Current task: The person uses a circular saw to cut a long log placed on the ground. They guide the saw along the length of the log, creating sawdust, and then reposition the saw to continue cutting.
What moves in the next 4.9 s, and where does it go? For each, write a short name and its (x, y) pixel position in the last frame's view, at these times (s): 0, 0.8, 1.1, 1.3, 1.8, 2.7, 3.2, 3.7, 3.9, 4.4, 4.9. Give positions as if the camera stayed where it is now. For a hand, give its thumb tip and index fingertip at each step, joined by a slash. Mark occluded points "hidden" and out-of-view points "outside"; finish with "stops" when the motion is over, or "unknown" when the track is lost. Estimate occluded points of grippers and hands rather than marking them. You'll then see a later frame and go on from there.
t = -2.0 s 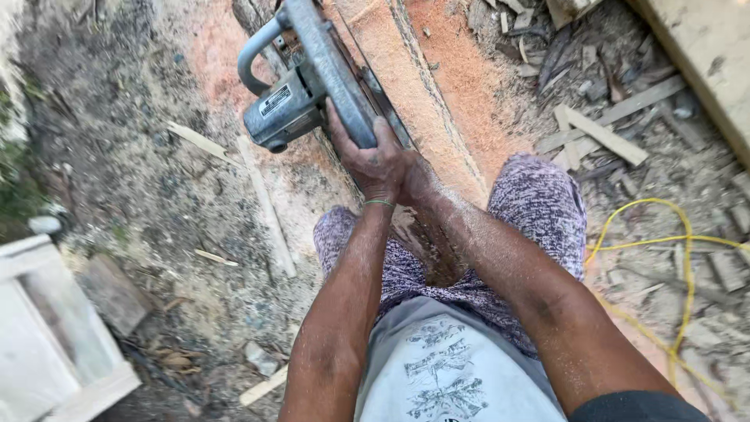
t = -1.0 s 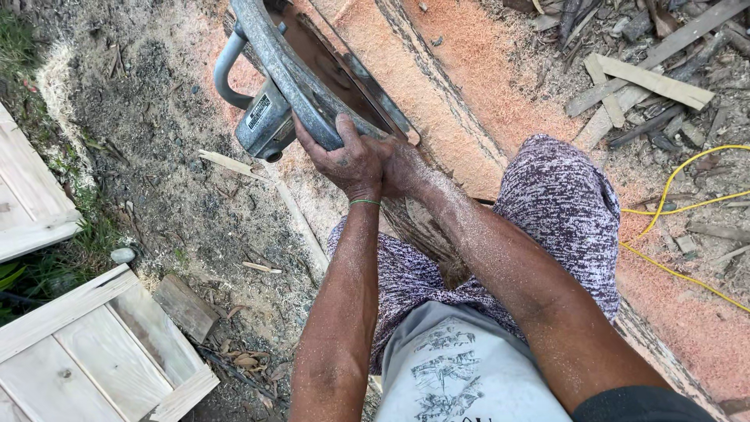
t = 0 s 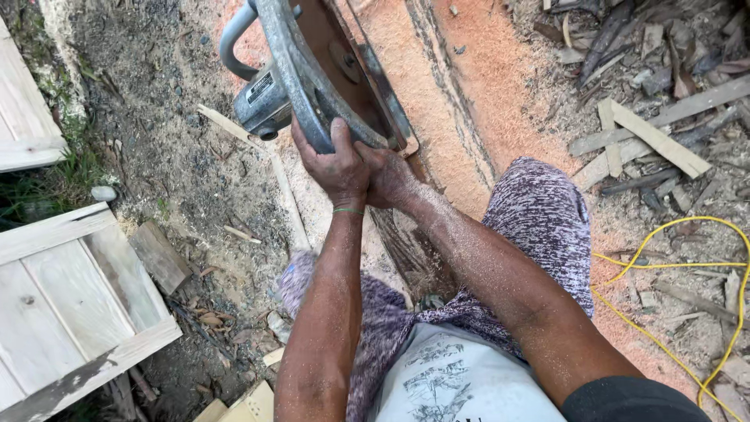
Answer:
large grey circular saw: (305, 73) (296, 76) (294, 71) (293, 76) (329, 129) (306, 122) (301, 105) (298, 83) (292, 76) (286, 66) (281, 57)
left hand: (337, 123)/(296, 108) (360, 145)/(338, 131) (359, 139)/(328, 117) (357, 138)/(324, 114) (365, 137)/(319, 116) (368, 124)/(312, 108) (360, 128)/(312, 105) (348, 115)/(305, 94) (344, 107)/(300, 86) (336, 91)/(296, 73) (332, 85)/(297, 69)
right hand: (343, 191)/(350, 155) (351, 188)/(355, 146) (354, 173)/(360, 140) (350, 176)/(356, 142) (355, 180)/(355, 150) (349, 184)/(357, 146) (342, 182)/(356, 135) (341, 177)/(359, 123) (337, 171)/(353, 116) (327, 154)/(344, 97) (330, 154)/(342, 94)

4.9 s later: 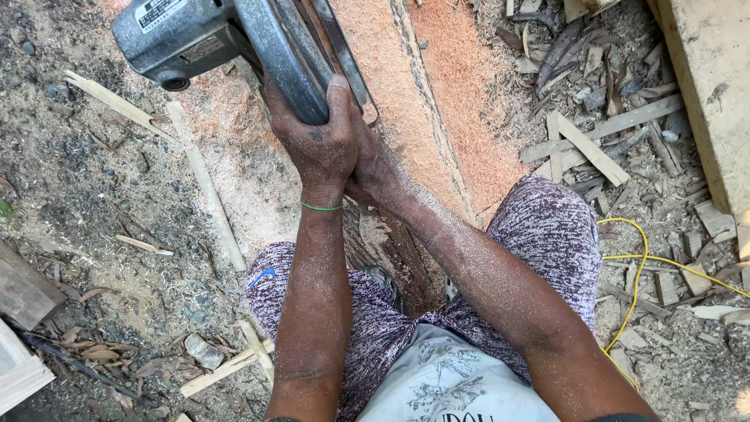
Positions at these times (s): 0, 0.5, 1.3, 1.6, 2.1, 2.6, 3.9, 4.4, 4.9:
large grey circular saw: (258, 33) (256, 20) outside outside outside outside (247, 19) (298, 69) (279, 36)
left hand: (336, 83)/(283, 55) (334, 81)/(294, 60) (324, 61)/(284, 38) (318, 49)/(284, 26) (321, 51)/(291, 29) (315, 41)/(287, 22) (307, 31)/(263, 4) unknown
right hand: (313, 168)/(337, 93) (313, 171)/(338, 93) (305, 157)/(327, 77) (302, 147)/(321, 68) (306, 149)/(318, 82) (304, 144)/(315, 71) (300, 135)/(308, 58) (313, 133)/(314, 81) (307, 119)/(305, 56)

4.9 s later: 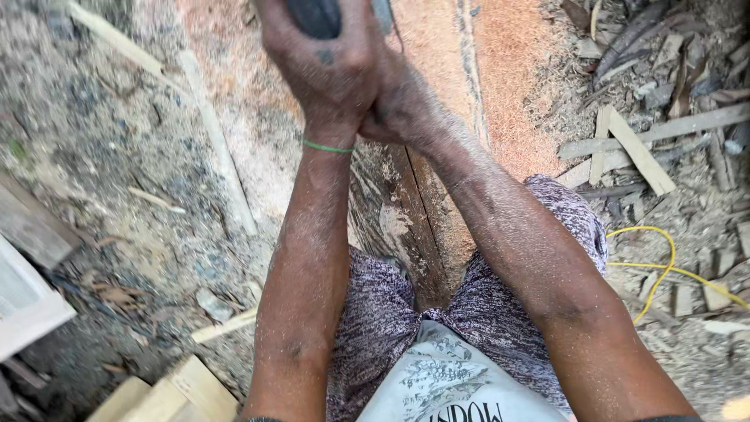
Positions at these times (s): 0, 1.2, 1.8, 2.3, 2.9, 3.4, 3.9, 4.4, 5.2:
large grey circular saw: (319, 14) outside outside outside outside outside outside outside outside
right hand: (340, 107)/(345, 35) (336, 98)/(336, 10) (331, 89)/outside (316, 80)/outside (305, 46)/outside (304, 67)/(307, 28) (305, 50)/outside (294, 42)/outside (278, 9)/outside

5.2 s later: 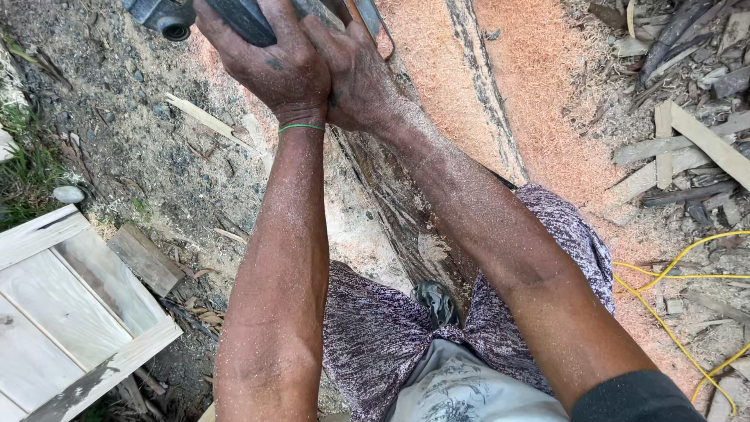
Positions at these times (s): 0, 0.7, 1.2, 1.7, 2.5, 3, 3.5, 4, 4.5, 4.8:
large grey circular saw: (246, 14) (234, 5) (225, 8) outside outside outside outside outside outside outside
yellow power cord: (668, 275) (668, 275) (668, 275) (668, 275) (528, 286) (567, 247) (641, 189) (599, 164) (600, 214) (601, 248)
left hand: (268, 7)/outside outside outside outside outside outside (289, 13)/(302, 3) outside outside outside
right hand: (299, 96)/(300, 27) (290, 83)/(284, 11) (282, 72)/outside (291, 71)/(285, 8) outside (344, 3)/(315, 3) (313, 66)/(327, 33) (306, 69)/(319, 27) (311, 77)/(318, 37) (301, 44)/(312, 10)

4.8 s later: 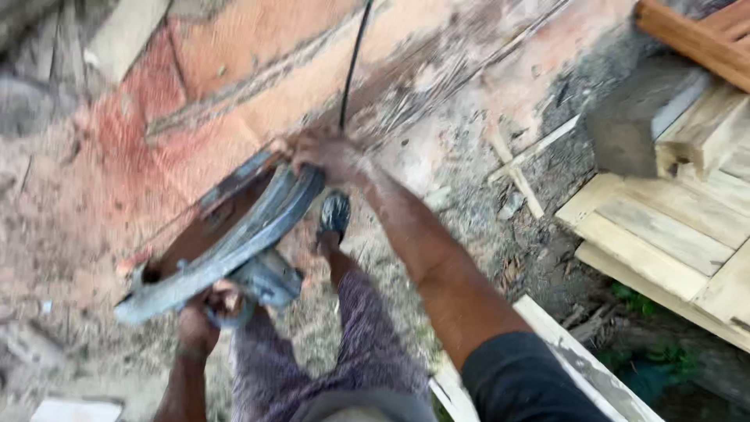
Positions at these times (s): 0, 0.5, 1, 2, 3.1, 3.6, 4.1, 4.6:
large grey circular saw: (229, 252) (225, 246) (284, 209) (390, 192) outside outside outside outside
left hand: (207, 290)/(213, 288) (207, 275)/(207, 271) (265, 212)/(270, 215) (401, 184)/(406, 192) outside outside outside outside
right hand: (310, 182)/(294, 173) (401, 298)/(409, 296) (485, 362)/(487, 363) (552, 311)/(547, 304) (676, 202)/(665, 202) outside outside outside

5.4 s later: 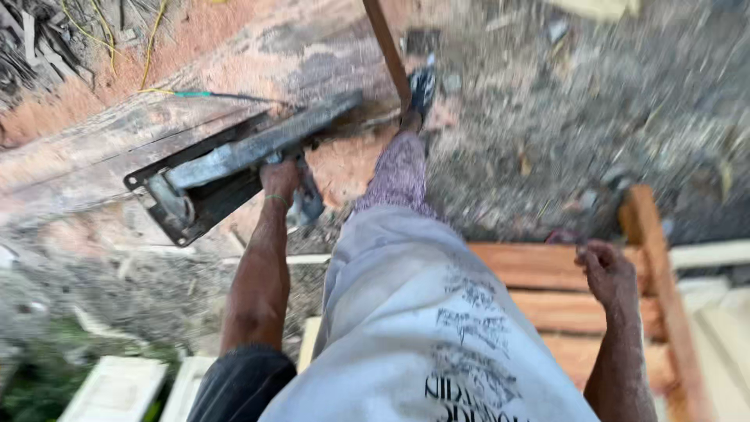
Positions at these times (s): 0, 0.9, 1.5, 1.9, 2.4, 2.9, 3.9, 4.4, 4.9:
large grey circular saw: (240, 164) (341, 90) (446, 13) (435, 36) (366, 42) (274, 111) (261, 112) (252, 125) (285, 90)
yellow power cord: (150, 53) (197, 1) outside outside outside hidden hidden (91, 69) outside
left hand: (298, 166)/(296, 169) (404, 89)/(382, 89) (471, 41)/(470, 43) (425, 61)/(413, 66) (351, 62)/(346, 72) unknown
right hand: (580, 247)/(585, 243) outside outside outside (396, 30)/outside (223, 84)/(216, 55) (155, 124)/(168, 100) (152, 120)/(168, 93) (192, 95)/(197, 78)

